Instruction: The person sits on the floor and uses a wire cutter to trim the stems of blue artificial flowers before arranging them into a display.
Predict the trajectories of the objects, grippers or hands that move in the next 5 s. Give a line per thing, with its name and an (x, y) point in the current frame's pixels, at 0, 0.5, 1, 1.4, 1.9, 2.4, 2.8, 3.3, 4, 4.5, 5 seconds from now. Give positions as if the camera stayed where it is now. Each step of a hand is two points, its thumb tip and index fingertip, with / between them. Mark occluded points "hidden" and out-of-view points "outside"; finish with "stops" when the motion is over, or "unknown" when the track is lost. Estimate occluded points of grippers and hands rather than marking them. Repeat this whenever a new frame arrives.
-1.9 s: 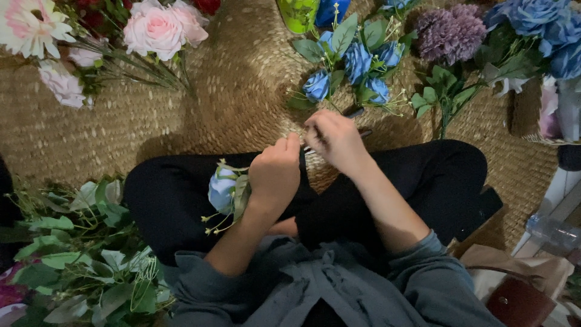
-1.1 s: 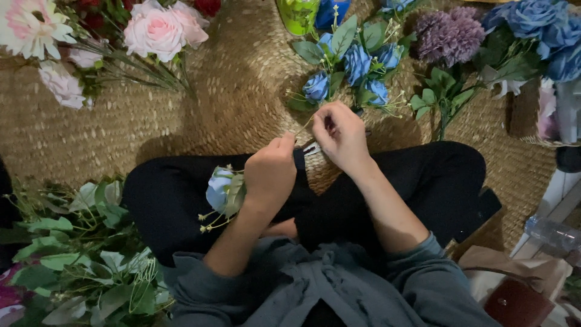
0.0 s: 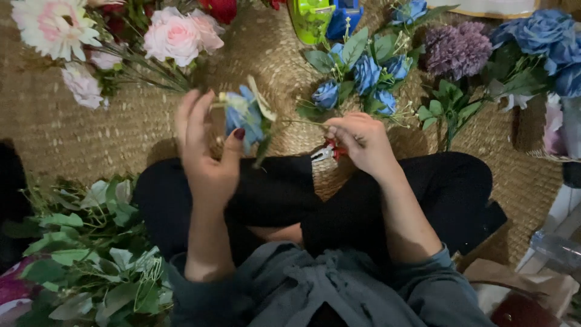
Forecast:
blue artificial rose: (243, 116) (277, 132) (265, 126) (265, 125) (269, 126) (274, 129) (254, 120) (258, 122) (293, 105) (294, 90) (214, 81)
green leaf sprig: (263, 123) (297, 147) (282, 156) (279, 154) (282, 155) (293, 151) (272, 147) (281, 125) hidden hidden (287, 129)
left hand: (236, 125)/(206, 90) (294, 149)/(276, 117) (282, 137)/(262, 113) (278, 136)/(264, 117) (286, 142)/(268, 123) (293, 146)/(279, 123) (270, 135)/(259, 113) (280, 134)/(262, 112) (304, 134)/(302, 133) (311, 118)/(303, 111) (241, 101)/(236, 99)
right hand: (333, 128)/(324, 128) (308, 137)/(298, 132) (299, 147)/(297, 144) (299, 149)/(295, 146) (301, 149)/(298, 147) (293, 147)/(291, 146) (304, 150)/(300, 142) (295, 149)/(291, 119) (305, 140)/(311, 142) (306, 136)/(309, 133) (281, 162)/(281, 166)

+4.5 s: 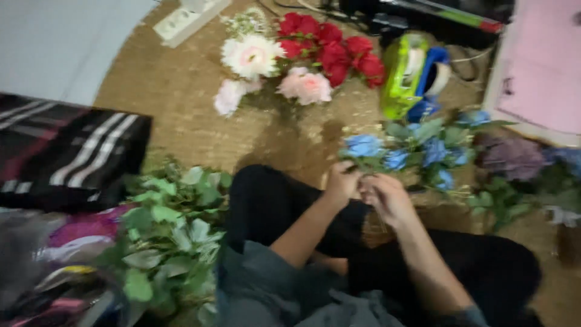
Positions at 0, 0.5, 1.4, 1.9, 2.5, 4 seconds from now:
blue artificial rose: (363, 145) (308, 121) (345, 118) (382, 146) (396, 162) (446, 160)
green leaf sprig: hidden (361, 168) (370, 156) (365, 141) stops
left hand: (366, 172)/(360, 165) (322, 141)/(318, 138) (340, 140)/(348, 141) (368, 167)/(373, 170) (374, 169)/(375, 157) (298, 167)/(299, 142)
right hand: (368, 181)/(371, 179) (345, 194)/(343, 198) (378, 184)/(388, 160) (382, 161)/(384, 163) (390, 175)/(402, 158) (431, 171)/(454, 153)

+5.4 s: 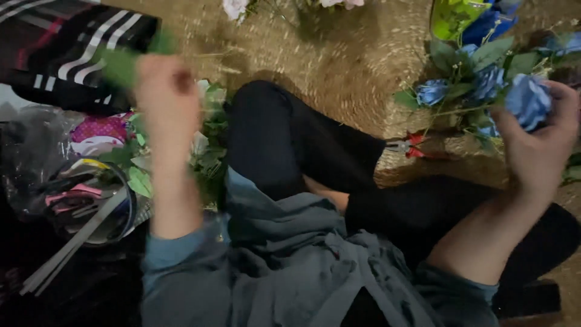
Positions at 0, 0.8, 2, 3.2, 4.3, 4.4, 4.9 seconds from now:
blue artificial rose: (527, 101) (394, 36) hidden (383, 32) stops
blue artificial rose: (468, 53) (468, 53) (464, 70) (391, 36) (403, 45) (407, 45) (391, 43)
green leaf sprig with white buds: (478, 56) (478, 56) (473, 40) (367, 48) (412, 55) (404, 56) (391, 55)
left hand: (199, 86)/(199, 83) (373, 96)/(371, 100) (407, 112)/(414, 119) (386, 61)/(365, 30) (402, 75)/(404, 75) (404, 73)/(403, 75) (397, 79)/(389, 86)
right hand: (495, 108)/(535, 90) (465, 97)/(484, 92) (429, 92)/(427, 90) (401, 119)/(396, 96) (398, 106)/(386, 104) (395, 107)/(385, 104) (390, 109)/(388, 100)

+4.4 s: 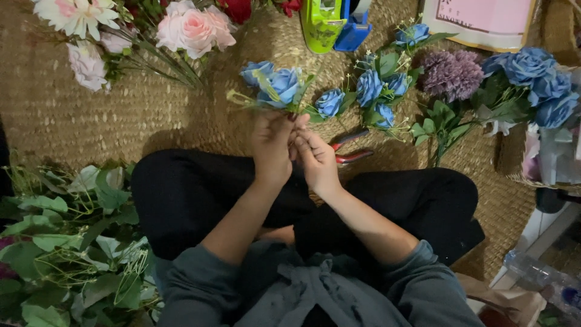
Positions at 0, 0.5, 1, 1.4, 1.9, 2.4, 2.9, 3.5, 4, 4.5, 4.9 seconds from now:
blue artificial rose: (281, 86) (266, 87) (289, 87) (297, 87) (293, 81) (297, 83) (322, 97) (338, 134) (343, 142) (342, 131) (391, 121)
green leaf sprig with white buds: (283, 96) (271, 97) (289, 99) (293, 105) (287, 99) (284, 94) (329, 115) (329, 130) (335, 144) (326, 135) (315, 140)
left hand: (291, 108)/(291, 108) (287, 114)/(283, 121) (293, 111)/(289, 113) (298, 119)/(299, 120) (292, 115)/(289, 121) (296, 116)/(292, 119) (298, 123)/(296, 127) (313, 145)/(315, 138) (317, 157)/(317, 148) (310, 147)/(311, 147) (299, 150)/(299, 148)
right hand: (296, 139)/(286, 139) (293, 142)/(288, 134) (300, 140)/(294, 136) (311, 138)/(302, 139) (310, 135)/(302, 143) (295, 140)/(293, 136) (329, 127)/(330, 113) (332, 155)/(326, 111) (322, 165)/(327, 118) (328, 149)/(330, 120) (364, 142)/(366, 109)

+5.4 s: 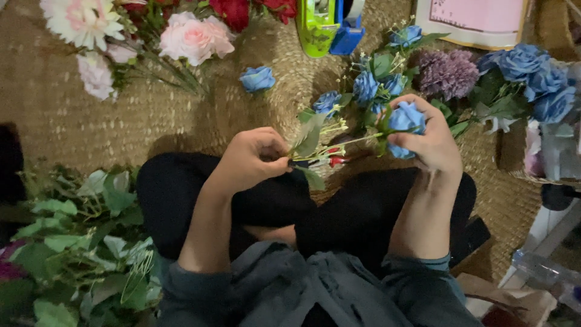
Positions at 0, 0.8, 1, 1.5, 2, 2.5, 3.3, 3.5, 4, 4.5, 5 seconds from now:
blue artificial rose: (406, 123) (519, 137) (558, 143) (534, 100) (381, 35) (526, 29) (460, 18) (411, 33) outside (523, 143) outside
green leaf sprig with white buds: (310, 150) (351, 176) (359, 179) (382, 167) (345, 132) (377, 144) (370, 117) (353, 112) (259, 72) (357, 177) (172, 181)
left hand: (290, 160)/(289, 156) (333, 184)/(329, 184) (345, 187)/(341, 188) (345, 169)/(350, 152) (359, 150)/(353, 151) (394, 155)/(395, 170) (379, 135)/(373, 149) (366, 125)/(356, 138) (278, 94)/(275, 99) (343, 171)/(339, 182) (164, 197)/(164, 231)
right hand: (382, 141)/(387, 107) (434, 123)/(403, 144) (462, 125)/(424, 146) (408, 133)/(391, 137) (485, 169)/(493, 162) (400, 198)/(404, 183) (394, 173)/(389, 180) (392, 180)/(383, 181) (356, 158)/(358, 155) (442, 135)/(397, 125) (469, 119)/(466, 125)

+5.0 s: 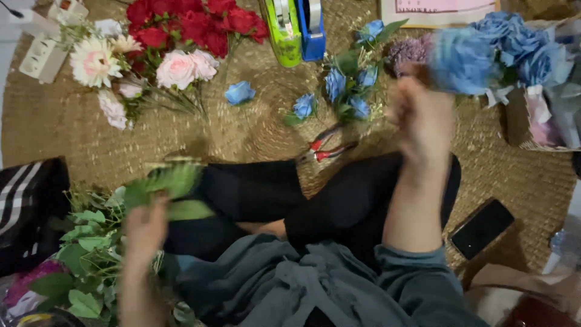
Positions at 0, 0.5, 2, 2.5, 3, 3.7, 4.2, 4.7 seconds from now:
blue artificial rose: (461, 61) (255, 84) (235, 70) stops
blue artificial rose: (304, 106) (304, 106) (307, 62) (256, 78) (210, 72) (204, 94) (244, 110) (257, 130)
green leaf sprig with white buds: (168, 186) (105, 271) hidden hidden hidden hidden hidden hidden
left hand: (162, 200)/(162, 228) (134, 291)/(103, 313) (266, 132)/(259, 138) (259, 99)/(247, 84) (223, 88)/(202, 80) (266, 104)/(267, 101) (275, 107)/(278, 111) (276, 110)/(278, 112)
right hand: (398, 88)/(395, 94) (247, 106)/(254, 113) (308, 91)/(304, 99) (286, 119)/(277, 119) (292, 130)/(284, 123) (293, 124)/(286, 120) (281, 126)/(279, 121) (280, 126)/(285, 125)

